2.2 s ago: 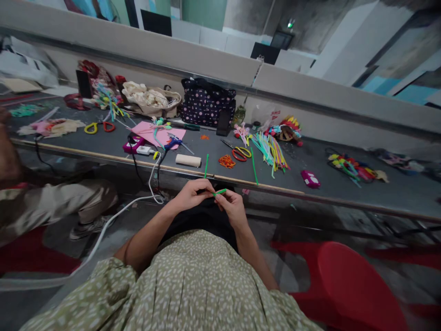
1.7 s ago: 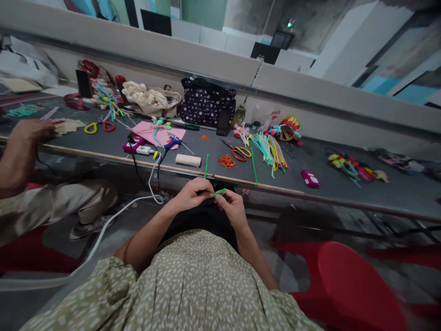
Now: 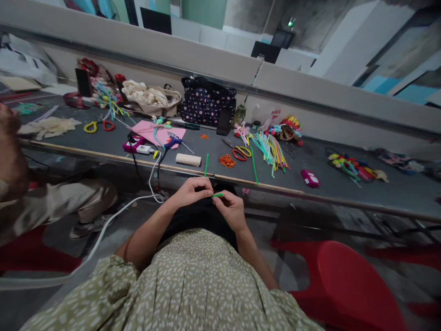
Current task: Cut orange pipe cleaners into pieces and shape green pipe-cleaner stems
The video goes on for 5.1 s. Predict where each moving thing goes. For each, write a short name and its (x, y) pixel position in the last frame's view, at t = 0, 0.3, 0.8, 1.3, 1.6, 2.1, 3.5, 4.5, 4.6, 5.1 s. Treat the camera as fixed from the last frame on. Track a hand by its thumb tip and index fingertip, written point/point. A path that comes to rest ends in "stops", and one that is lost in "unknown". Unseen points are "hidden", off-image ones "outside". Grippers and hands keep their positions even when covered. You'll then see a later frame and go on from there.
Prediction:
green pipe cleaner: (219, 195) (221, 198) (223, 210) (222, 209) (222, 209) (220, 197) (223, 209) stops
left hand: (214, 194)/(211, 196) (214, 193)/(211, 197) (213, 194)/(215, 194) (213, 195)/(214, 194) (213, 195)/(212, 195) (214, 193)/(211, 194) (217, 189)/(214, 193) stops
right hand: (214, 198)/(212, 201) (216, 198)/(213, 202) (216, 196)/(215, 200) (216, 197)/(216, 200) (215, 197)/(214, 200) (216, 198)/(214, 199) (219, 192)/(218, 194) (221, 189)/(222, 188) (221, 189)/(221, 189) (219, 192)/(218, 193)

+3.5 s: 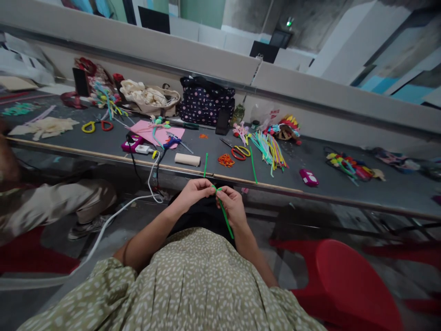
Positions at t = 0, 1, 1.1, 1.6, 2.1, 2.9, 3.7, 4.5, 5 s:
green pipe cleaner: (223, 209) (222, 205) (222, 205) (222, 206) (222, 209) (219, 192) (222, 208) (215, 194) (216, 191)

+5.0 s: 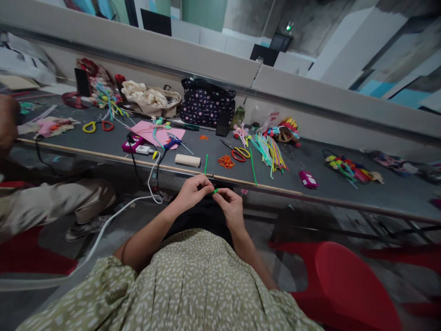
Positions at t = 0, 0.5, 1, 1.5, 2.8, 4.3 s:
green pipe cleaner: (216, 192) (216, 194) (221, 201) (218, 193) (220, 202) (220, 202)

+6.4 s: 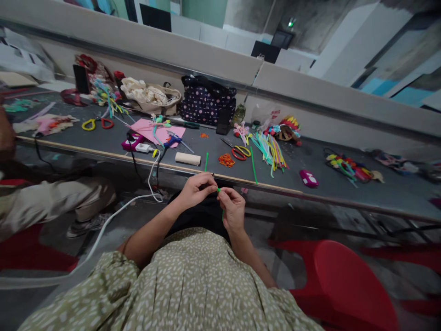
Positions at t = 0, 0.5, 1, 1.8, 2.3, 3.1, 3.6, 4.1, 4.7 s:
green pipe cleaner: (219, 192) (220, 206) (219, 193) (221, 200) (217, 199) (206, 192) (208, 189) (208, 195) (211, 193)
left hand: (218, 188)/(215, 191) (217, 190)/(215, 191) (218, 187)/(213, 192) (213, 172)/(215, 177) (217, 177)/(213, 183) (219, 180)/(217, 182) (216, 180)/(217, 183) (217, 185)/(217, 187) (213, 181)/(213, 186)
right hand: (220, 192)/(220, 191) (219, 193)/(218, 190) (220, 193)/(219, 192) (220, 187)/(218, 188) (216, 187)/(213, 188) (220, 173)/(217, 174) (225, 169)/(221, 170) (218, 174)/(217, 178) (216, 177)/(216, 179)

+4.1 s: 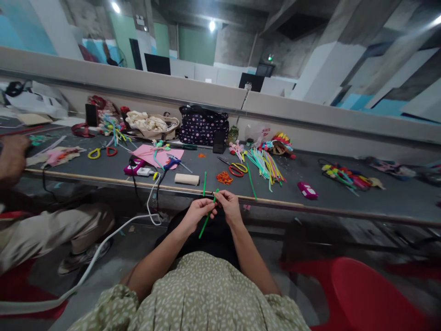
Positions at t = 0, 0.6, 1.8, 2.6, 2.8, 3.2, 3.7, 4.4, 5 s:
green pipe cleaner: (208, 215) (210, 213) (216, 220) (215, 221) (215, 222) (214, 219) (209, 213) (213, 195) (208, 184)
left hand: (216, 205)/(217, 206) (212, 200)/(212, 206) (210, 194)/(209, 198) (211, 194)/(209, 197) (211, 194)/(209, 199) (210, 193)/(210, 196) (216, 204)/(216, 205) (212, 212)/(212, 215) (200, 202)/(200, 200)
right hand: (216, 193)/(216, 197) (215, 196)/(215, 198) (211, 201)/(211, 204) (211, 202)/(211, 204) (211, 202)/(211, 204) (211, 201)/(210, 203) (215, 197)/(215, 196) (220, 177)/(220, 181) (208, 171)/(210, 176)

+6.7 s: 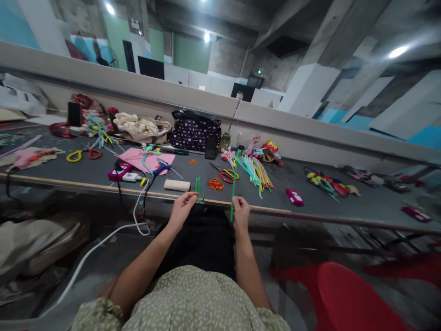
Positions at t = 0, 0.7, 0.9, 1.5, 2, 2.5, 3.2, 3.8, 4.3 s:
green pipe cleaner: hidden (198, 209) (199, 218) (204, 221) (206, 227) (204, 224) (205, 222) (210, 225) (203, 224)
thin black hair clip: (198, 200) (210, 203) (210, 204) (210, 203) (210, 205) (209, 206) (208, 206) (209, 208) (207, 211)
left hand: (198, 196)/(199, 195) (202, 198)/(205, 199) (205, 205)/(208, 207) (209, 215)/(212, 219) (210, 220)/(211, 220) (209, 216)/(209, 214) (207, 208)/(208, 206) (208, 213)/(212, 212) (208, 216)/(210, 218)

